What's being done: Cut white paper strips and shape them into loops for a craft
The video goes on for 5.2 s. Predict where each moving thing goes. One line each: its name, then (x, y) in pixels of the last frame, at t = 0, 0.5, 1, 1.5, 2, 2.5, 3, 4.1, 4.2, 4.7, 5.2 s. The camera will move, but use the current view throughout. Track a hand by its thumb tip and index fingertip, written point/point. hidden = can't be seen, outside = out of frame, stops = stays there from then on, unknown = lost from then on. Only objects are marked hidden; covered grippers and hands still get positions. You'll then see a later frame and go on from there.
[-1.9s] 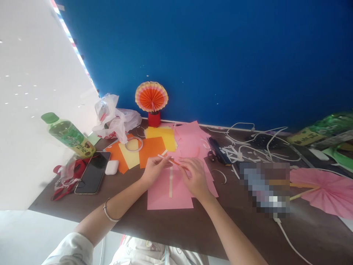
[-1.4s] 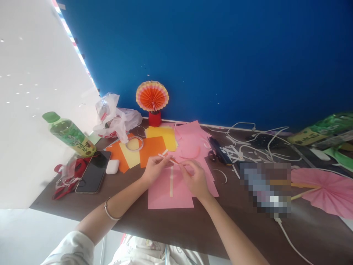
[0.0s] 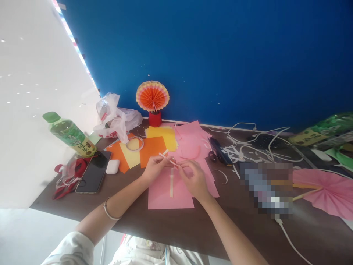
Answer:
narrow orange and white paper strip: (170, 160) (170, 161) (170, 161) (169, 160) (166, 157) (166, 156) (165, 157) (165, 155) (164, 154) (173, 162) (173, 162)
left hand: (172, 157)/(176, 160) (171, 157)/(175, 160) (171, 157)/(175, 159) (173, 159)/(173, 160) (168, 155)/(169, 158) (175, 161)/(175, 161) (174, 160)/(174, 163) (172, 159)/(172, 160) stops

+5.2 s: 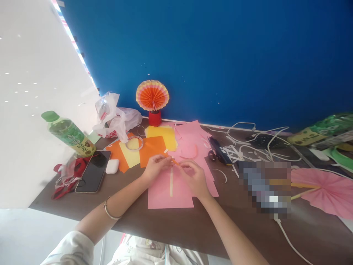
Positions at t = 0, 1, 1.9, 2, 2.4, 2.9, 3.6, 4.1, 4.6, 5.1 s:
narrow orange and white paper strip: (173, 162) (175, 166) (154, 153) (138, 150) (135, 150) (134, 162) (134, 162) (134, 162) hidden hidden
white tape roll: (134, 143) (134, 143) (134, 143) (134, 143) (134, 143) (134, 143) (134, 143) (134, 143) (134, 143) (145, 140)
left hand: (170, 157)/(171, 160) (173, 168)/(174, 168) (163, 154)/(165, 155) (159, 153)/(163, 152) (161, 159)/(164, 157) (162, 160)/(165, 160) (161, 159)/(164, 160) (161, 159)/(164, 159) (142, 148)/(142, 146) (147, 145)/(149, 145)
right hand: (180, 166)/(180, 168) (180, 169)/(178, 169) (204, 158)/(201, 157) (219, 154)/(216, 153) (231, 159)/(227, 158) (226, 160)/(222, 160) stops

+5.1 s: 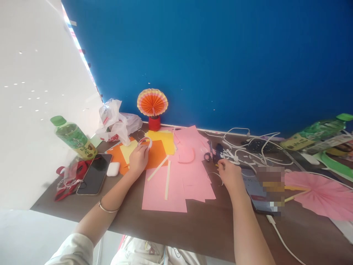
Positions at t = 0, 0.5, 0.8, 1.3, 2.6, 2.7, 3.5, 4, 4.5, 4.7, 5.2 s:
white tape roll: (145, 144) (148, 145) (153, 145) (159, 147) (176, 160) (176, 159) (182, 160) (171, 156) stops
left hand: (147, 149)/(149, 149) (151, 150)/(153, 149) (154, 151)/(157, 151) (157, 152)/(160, 152) (169, 165)/(171, 163) (168, 163)/(170, 161) (172, 169)/(175, 162) (171, 167)/(176, 167) (169, 171)/(179, 171) (169, 172)/(178, 171) (166, 170)/(177, 169)
right hand: (220, 164)/(217, 164) (218, 164)/(215, 166) (215, 163)/(214, 165) (212, 160)/(217, 162) (186, 163)/(186, 161) (185, 164)/(185, 162) (186, 162)/(183, 162) (184, 164)/(183, 161) (185, 170)/(180, 164) (186, 171)/(180, 165) (189, 168)/(184, 164)

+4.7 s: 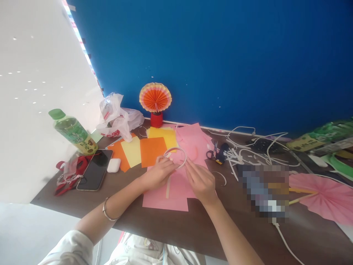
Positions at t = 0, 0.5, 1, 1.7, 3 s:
white tape roll: (175, 158) (175, 156) (168, 149) (150, 141) (147, 138)
white tape strip: hidden (188, 160) (192, 156) (184, 154) (195, 151)
left hand: (171, 170)/(180, 170) (168, 168)/(179, 167) (161, 159)/(170, 156) (151, 142)/(148, 134) (153, 156)/(158, 145)
right hand: (189, 169)/(182, 163) (192, 167)/(187, 162) (207, 161)/(206, 158) (203, 163)/(202, 160) (215, 159)/(217, 158)

